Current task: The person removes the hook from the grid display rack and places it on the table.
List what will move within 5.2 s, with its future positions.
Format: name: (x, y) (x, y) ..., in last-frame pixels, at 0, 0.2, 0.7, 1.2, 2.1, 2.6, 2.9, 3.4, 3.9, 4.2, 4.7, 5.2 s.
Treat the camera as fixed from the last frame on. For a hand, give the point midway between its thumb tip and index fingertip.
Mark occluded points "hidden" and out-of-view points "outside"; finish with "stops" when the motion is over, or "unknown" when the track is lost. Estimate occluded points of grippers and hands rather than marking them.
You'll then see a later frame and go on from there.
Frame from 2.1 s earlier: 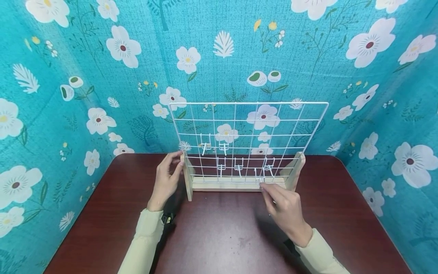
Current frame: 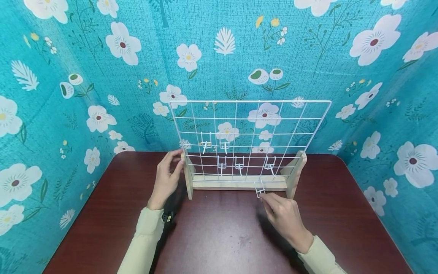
white metal grid hook: (260, 191) (261, 192) (260, 196) (260, 198) (257, 202) stops
right hand: (264, 198) (264, 199) (265, 202) (265, 205) (264, 210) (261, 213) (260, 214) (260, 215) (263, 216) (264, 216) (263, 215) (255, 207)

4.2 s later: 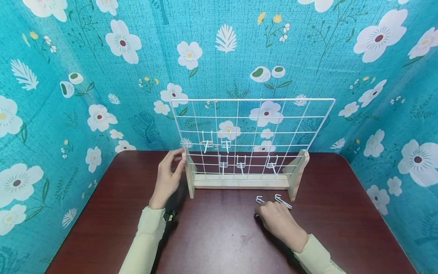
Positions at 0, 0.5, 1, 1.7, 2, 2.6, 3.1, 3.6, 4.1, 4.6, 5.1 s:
right hand: (266, 216) (265, 214) (256, 207) (249, 189) (249, 185) (247, 172) (243, 164) (236, 159) (234, 154) (232, 153) (230, 151)

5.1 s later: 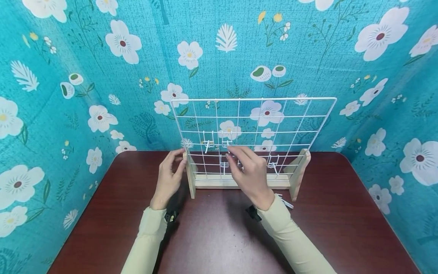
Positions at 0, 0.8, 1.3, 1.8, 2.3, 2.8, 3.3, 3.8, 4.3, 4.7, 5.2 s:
white metal grid hook: (227, 144) (227, 144) (227, 141) (229, 141) (232, 148) (233, 159) (234, 169) (234, 178) (235, 184) (236, 187) (238, 190)
right hand: (231, 151) (231, 149) (231, 146) (233, 147) (237, 156) (238, 167) (239, 176) (239, 184) (240, 190) (242, 194) (242, 197)

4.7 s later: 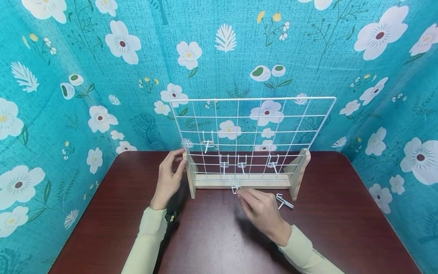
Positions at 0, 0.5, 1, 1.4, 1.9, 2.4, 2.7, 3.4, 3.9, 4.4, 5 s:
white metal grid hook: (235, 187) (237, 190) (239, 192) (242, 194) (244, 197) (245, 198) stops
right hand: (242, 194) (242, 197) (244, 198) (248, 200) (249, 202) (250, 204) (253, 205) (251, 206) (249, 211) (249, 216) (249, 215)

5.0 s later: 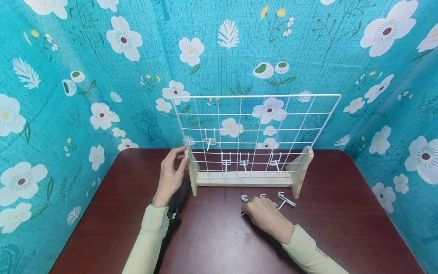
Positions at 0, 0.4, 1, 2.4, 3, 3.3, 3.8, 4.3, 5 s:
right hand: (251, 213) (251, 215) (243, 211) (225, 183) (223, 172) (221, 169) (221, 163) (215, 158) (211, 150)

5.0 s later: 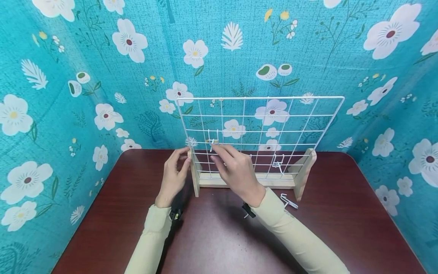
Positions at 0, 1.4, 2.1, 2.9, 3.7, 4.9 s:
white metal grid hook: (214, 141) (213, 141) (213, 136) (216, 152) (219, 169) (221, 188)
right hand: (215, 151) (212, 149) (212, 144) (216, 163) (223, 179) (225, 198)

